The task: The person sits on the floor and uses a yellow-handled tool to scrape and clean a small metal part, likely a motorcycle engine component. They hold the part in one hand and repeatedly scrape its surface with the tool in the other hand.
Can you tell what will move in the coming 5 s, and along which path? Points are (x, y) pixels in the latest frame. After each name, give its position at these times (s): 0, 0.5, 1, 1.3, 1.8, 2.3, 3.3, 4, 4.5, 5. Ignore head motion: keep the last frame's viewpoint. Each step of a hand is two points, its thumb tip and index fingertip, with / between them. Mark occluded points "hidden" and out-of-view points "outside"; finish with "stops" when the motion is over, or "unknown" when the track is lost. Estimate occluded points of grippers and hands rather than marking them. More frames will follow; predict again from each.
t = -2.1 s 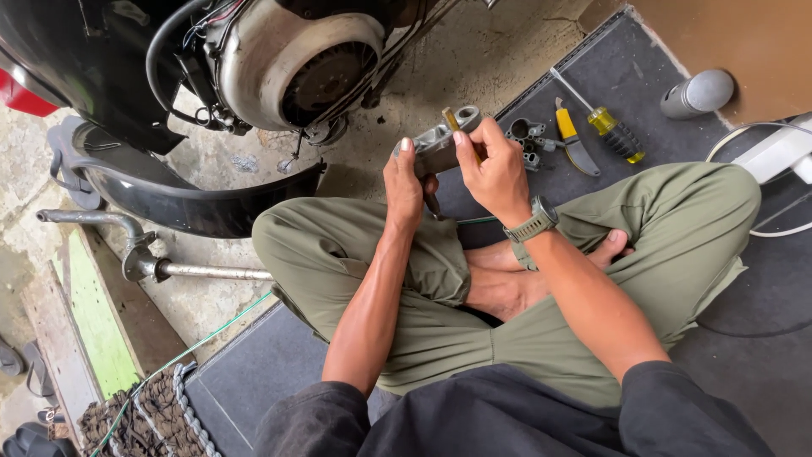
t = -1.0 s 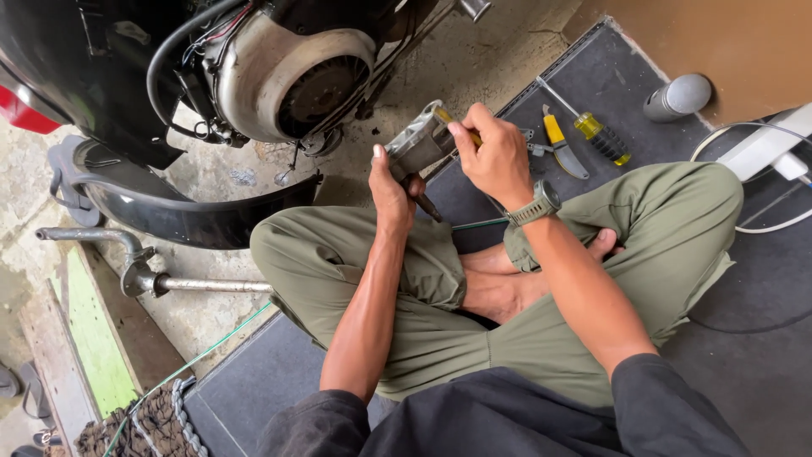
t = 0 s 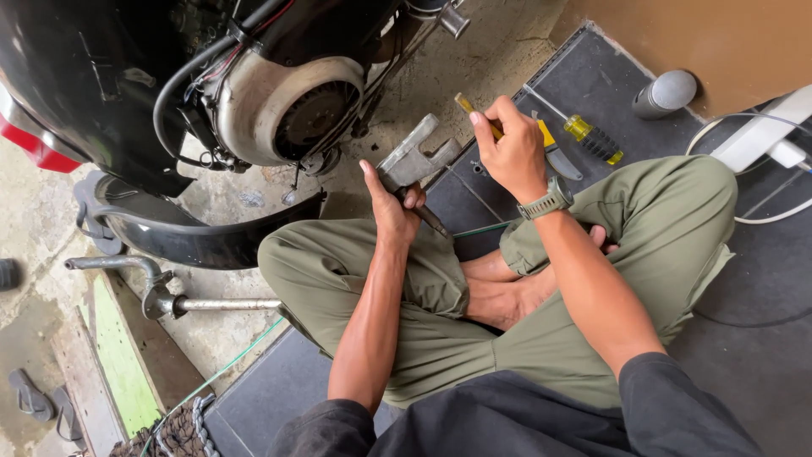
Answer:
forked silver metal part with shaft: (410, 165) (413, 163) (414, 162) (416, 163) (411, 168) (410, 166) (412, 174) (419, 179) (416, 188) (417, 195)
thin yellow-handled brush tool: (468, 108) (435, 141) (444, 136) (444, 139) (482, 112) (490, 110) (481, 119) (438, 168) (432, 176) (452, 180)
left hand: (355, 164)/(411, 171) (369, 157)/(409, 176) (372, 161)/(408, 177) (376, 161)/(407, 175) (366, 165)/(409, 178) (369, 167)/(409, 176) (367, 171)/(421, 180) (376, 168)/(427, 187) (379, 173)/(414, 180) (375, 175)/(420, 176)
right hand: (480, 115)/(490, 125) (440, 138)/(449, 141) (454, 133)/(465, 133) (450, 135)/(462, 139) (491, 111)/(500, 118) (500, 111)/(509, 118) (491, 121)/(501, 127) (443, 158)/(455, 169) (440, 171)/(451, 182) (462, 173)/(471, 182)

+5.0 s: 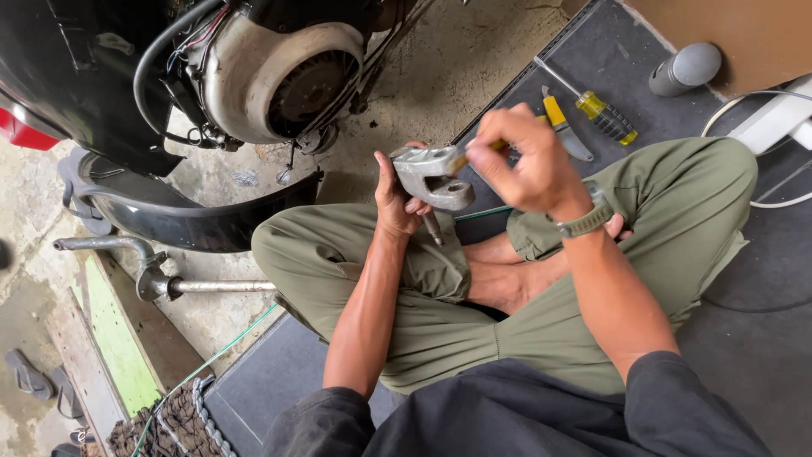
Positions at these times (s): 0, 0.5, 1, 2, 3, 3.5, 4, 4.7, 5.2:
thin yellow-handled brush tool: (461, 160) (445, 165) (446, 159) (450, 162) (430, 188) (433, 183) (429, 197) (493, 133) (503, 121)
left hand: (376, 154)/(424, 155) (371, 152)/(416, 149) (368, 151)/(412, 149) stops
right hand: (471, 152)/(480, 162) (458, 151)/(473, 162) (462, 145)/(481, 157) (463, 142)/(477, 157) (457, 166)/(471, 188) (444, 164)/(473, 179) (438, 179)/(456, 189) (509, 115)/(524, 138) (521, 106)/(536, 131)

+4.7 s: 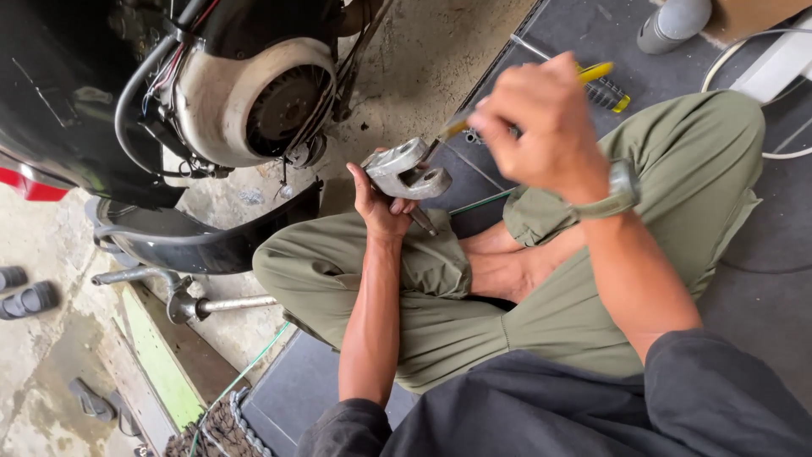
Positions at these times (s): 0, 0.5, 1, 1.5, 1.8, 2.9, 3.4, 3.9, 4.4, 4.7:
forked silver metal part with shaft: (397, 175) (399, 170) (404, 171) (405, 171) (400, 168) (407, 161) (412, 162) (411, 158) stops
thin yellow-handled brush tool: (457, 128) (465, 115) (469, 116) (469, 117) (408, 188) (433, 154) (432, 142) (433, 141) (435, 135) (452, 120)
left hand: (344, 164)/(390, 151) (350, 165)/(390, 156) (355, 164)/(393, 156) (357, 165)/(392, 161) (359, 165)/(393, 153) (361, 159)/(391, 159) (370, 160)/(397, 153) (367, 157)/(394, 156) stops
right hand: (470, 108)/(490, 128) (481, 97)/(502, 120) (485, 99)/(506, 118) (484, 100)/(505, 117) (425, 166)/(439, 173) (435, 135)/(464, 146) (437, 128)/(462, 138) (439, 128)/(469, 141) (441, 121)/(473, 137) (465, 103)/(487, 123)

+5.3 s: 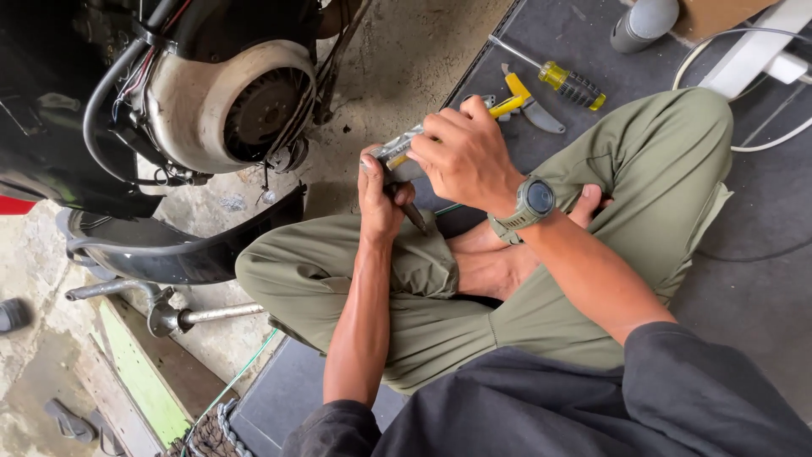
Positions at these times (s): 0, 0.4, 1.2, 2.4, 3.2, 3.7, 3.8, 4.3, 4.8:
thin yellow-handled brush tool: (398, 160) (453, 104) (421, 138) (448, 107) (443, 115) (480, 83) (449, 107) (465, 92) (491, 72)
left hand: (360, 157)/(385, 148) (352, 157)/(380, 154) (359, 157)/(382, 158) (346, 158)/(377, 156) (354, 156)/(382, 156) (346, 156)/(375, 157) (351, 155)/(379, 155) (351, 154)/(381, 154) (342, 156)/(375, 152)
right hand: (412, 142)/(429, 148) (467, 91)/(487, 104) (429, 123)/(451, 140) (458, 91)/(483, 108) (455, 104)/(472, 120) (495, 70)/(516, 88) (460, 96)/(482, 108) (480, 83)/(500, 98) (511, 64)/(528, 82)

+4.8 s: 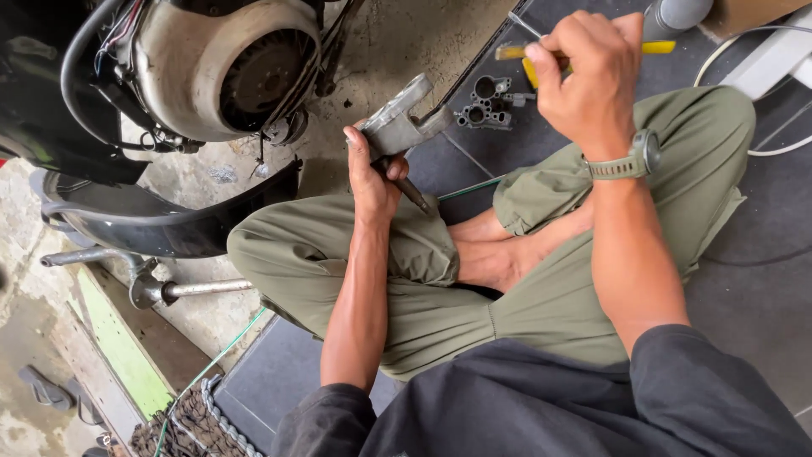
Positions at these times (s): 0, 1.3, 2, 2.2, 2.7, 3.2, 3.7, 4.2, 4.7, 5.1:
forked silver metal part with shaft: (395, 129) (392, 131) (392, 124) (395, 128) (390, 129) (386, 129) (391, 129) (397, 140) (388, 159) (395, 165)
thin yellow-handled brush tool: (513, 52) (509, 50) (486, 72) (402, 157) (415, 150) (428, 129) (416, 145) (448, 114) (394, 172) (395, 172)
left hand: (346, 133)/(380, 131) (350, 132)/(378, 122) (350, 128)/(382, 147) (356, 127)/(387, 136) (346, 131)/(384, 147) (342, 134)/(372, 128) (350, 133)/(376, 129) (339, 133)/(384, 132) (343, 135)/(382, 113) (358, 127)/(403, 111)
right hand: (535, 44)/(551, 65) (526, 46)/(540, 58) (510, 63)/(517, 85) (410, 143)/(435, 151) (422, 138)/(448, 145) (439, 120)/(460, 129) (429, 135)/(448, 138) (458, 106)/(467, 111) (399, 164)/(408, 169) (402, 161)/(414, 165)

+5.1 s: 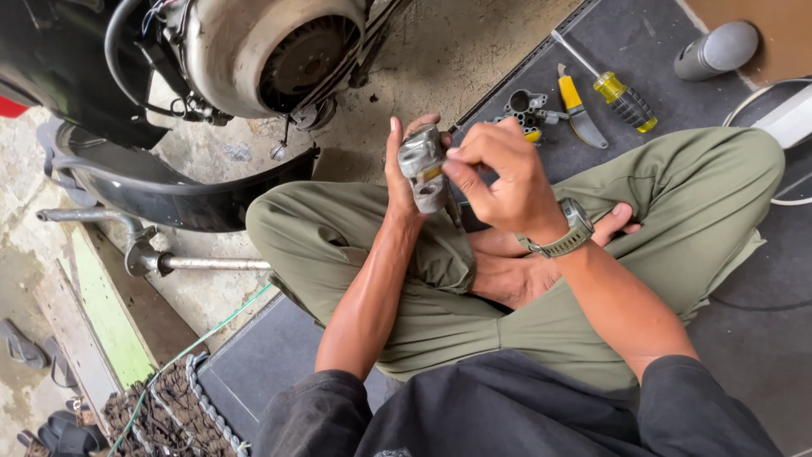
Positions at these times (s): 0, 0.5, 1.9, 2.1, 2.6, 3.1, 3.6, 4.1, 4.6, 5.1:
thin yellow-handled brush tool: (433, 171) (415, 186) (408, 186) (459, 128) (444, 145) (432, 160) (417, 178) (425, 168) (444, 153) (444, 155)
left hand: (392, 122)/(438, 113) (400, 126)/(438, 120) (394, 125)/(417, 122) (393, 122)/(416, 120) (396, 122)/(420, 121) (395, 124)/(418, 121) (388, 125)/(406, 120) (385, 128)/(405, 122) stops
right hand: (442, 161)/(451, 167) (420, 171)/(435, 180) (414, 171)/(431, 180) (470, 118)/(485, 129) (457, 135)/(473, 144) (446, 146)/(461, 161) (420, 164)/(442, 177) (440, 152)/(462, 165) (470, 138)/(477, 153) (474, 138)/(475, 162)

